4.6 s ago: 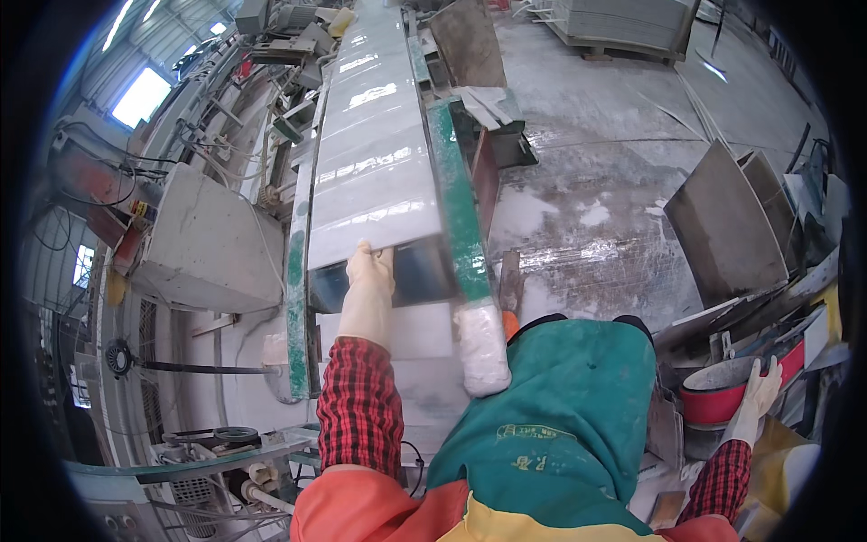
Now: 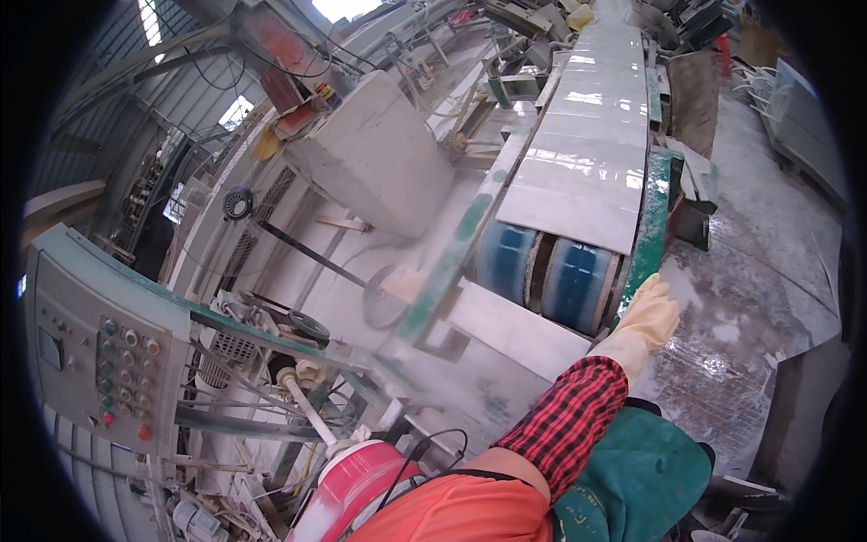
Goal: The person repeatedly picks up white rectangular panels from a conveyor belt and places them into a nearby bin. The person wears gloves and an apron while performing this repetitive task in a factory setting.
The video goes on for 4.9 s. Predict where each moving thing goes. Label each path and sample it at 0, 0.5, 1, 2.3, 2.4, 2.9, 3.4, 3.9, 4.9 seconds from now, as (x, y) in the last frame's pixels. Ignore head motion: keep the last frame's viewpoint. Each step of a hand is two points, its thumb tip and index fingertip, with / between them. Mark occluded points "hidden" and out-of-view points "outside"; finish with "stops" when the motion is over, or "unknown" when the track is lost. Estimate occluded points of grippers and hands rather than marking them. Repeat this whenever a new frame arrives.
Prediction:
left hand: (676, 317)/(667, 321) (675, 316)/(672, 313) (679, 311)/(681, 304) (524, 297)/(530, 289) (519, 297)/(526, 288) (499, 301)/(509, 293) (499, 304)/(507, 294) (499, 307)/(508, 297) (646, 315)/(663, 307)

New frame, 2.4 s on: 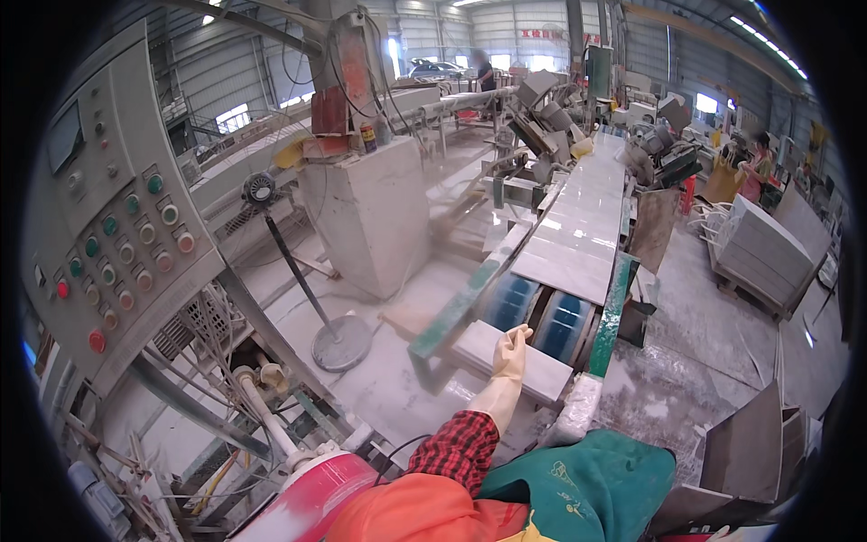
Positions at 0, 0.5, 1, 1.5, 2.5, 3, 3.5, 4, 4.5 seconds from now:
white rectangular stone panel: hidden hidden hidden hidden (624, 320) (545, 302) (543, 297) stops
left hand: (521, 330)/(524, 327) (502, 333)/(508, 330) (504, 333)/(508, 330) (502, 337)/(506, 334) (619, 335)/(627, 336) (534, 303)/(538, 302) (538, 296)/(536, 297) stops
right hand: (728, 525)/(744, 528) (723, 527)/(740, 528) (732, 535)/outside outside (648, 382)/(647, 341) (672, 387)/(680, 358) (726, 522)/(740, 510) (711, 512)/(726, 498) (716, 521)/(731, 509)

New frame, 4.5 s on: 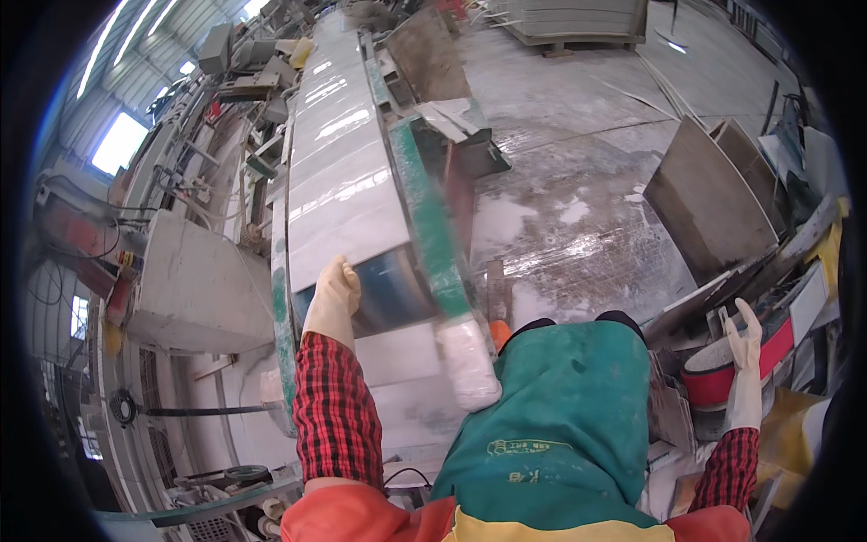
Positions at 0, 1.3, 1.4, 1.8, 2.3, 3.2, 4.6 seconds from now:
white rectangular stone panel: (348, 244) (356, 215) stops
white rectangular stone panel: (809, 301) (809, 301) (809, 301) (809, 301) (809, 301) (785, 338) (344, 291)
left hand: (339, 256)/(342, 261) (456, 254)/(445, 225) (458, 254)/(447, 226) unknown
right hand: (732, 323)/(740, 301) (782, 309)/(788, 312) (780, 311)/(789, 311) (775, 311)/(789, 311) (772, 319)/(783, 317) (748, 344)/(771, 351) (666, 261)/(669, 223)

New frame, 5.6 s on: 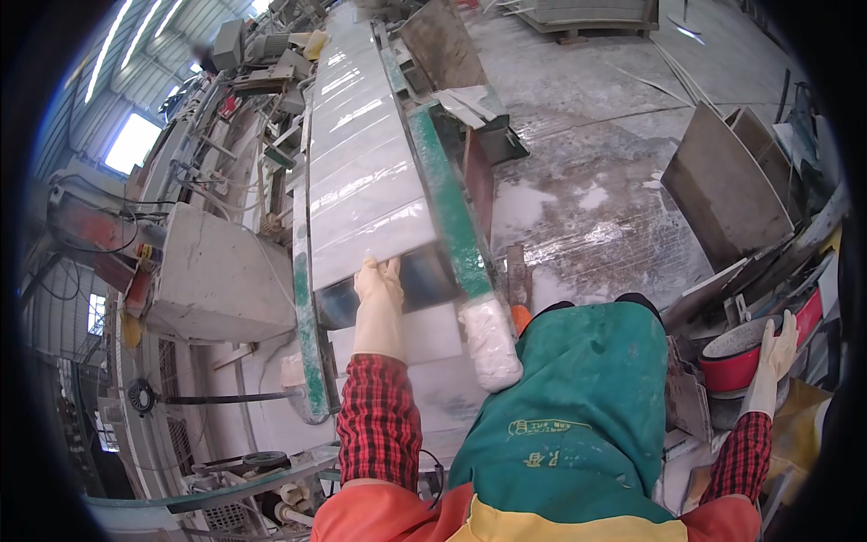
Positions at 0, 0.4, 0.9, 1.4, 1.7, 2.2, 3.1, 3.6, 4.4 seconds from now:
white rectangular stone panel: (374, 247) (371, 247) (422, 204) stops
left hand: (361, 258)/(369, 250) (367, 254)/(377, 257) (342, 268)/(352, 269) (428, 233)/(427, 228) (470, 234)/(470, 211) (485, 240)/(479, 221) (486, 240)/(480, 221) (487, 242)/(480, 222) (460, 234)/(463, 218)
right hand: (776, 324)/(791, 310) (771, 327)/(786, 313) (756, 321)/(775, 312) (787, 304)/(800, 304) (789, 299)/(796, 305) (799, 298)/(804, 302) (787, 304)/(804, 303) (784, 306)/(802, 305) (776, 308)/(794, 308)

